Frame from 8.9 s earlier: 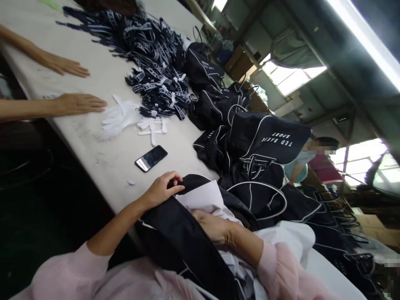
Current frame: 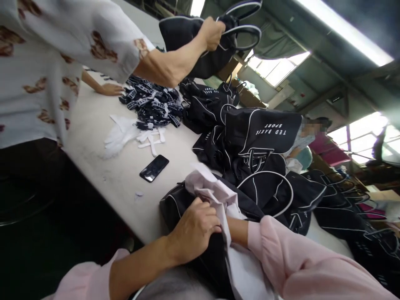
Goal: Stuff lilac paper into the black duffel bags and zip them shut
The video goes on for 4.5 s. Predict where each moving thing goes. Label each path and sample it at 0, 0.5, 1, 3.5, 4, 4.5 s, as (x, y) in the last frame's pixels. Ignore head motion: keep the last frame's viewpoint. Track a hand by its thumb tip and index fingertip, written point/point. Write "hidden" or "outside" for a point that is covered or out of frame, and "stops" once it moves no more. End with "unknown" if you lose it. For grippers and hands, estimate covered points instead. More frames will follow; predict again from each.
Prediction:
black duffel bag with white piping: (209, 242) (215, 242) (208, 219) (245, 253) (235, 247) (251, 266)
large lilac paper sheet: (225, 221) (236, 223) (234, 247) (262, 265) (239, 254) (253, 262)
left hand: (221, 229)/(216, 236) (222, 228)/(216, 232) (214, 211)/(213, 221) (241, 223)/(246, 219) (250, 234)/(255, 231) (251, 241)/(256, 232)
right hand: (203, 214)/(196, 216) (207, 201)/(207, 193) (207, 217)/(198, 218) (248, 282)/(249, 267) (246, 246)/(243, 246) (272, 207)/(266, 200)

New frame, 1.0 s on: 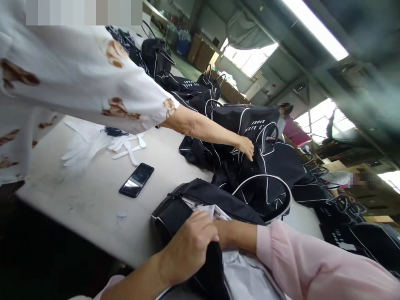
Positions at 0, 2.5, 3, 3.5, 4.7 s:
black duffel bag with white piping: (209, 242) (249, 262) (238, 259) (258, 278) (219, 228)
large lilac paper sheet: (238, 258) (267, 272) (243, 264) (257, 269) (257, 269)
left hand: (214, 231)/(215, 242) (241, 230)/(244, 223) (250, 239)/(254, 234) (252, 247)/(256, 236) (190, 219)/(187, 225)
right hand: (205, 229)/(195, 233) (258, 299)/(256, 279) (248, 253)/(245, 252) (270, 212)/(263, 204) (233, 219)/(224, 205)

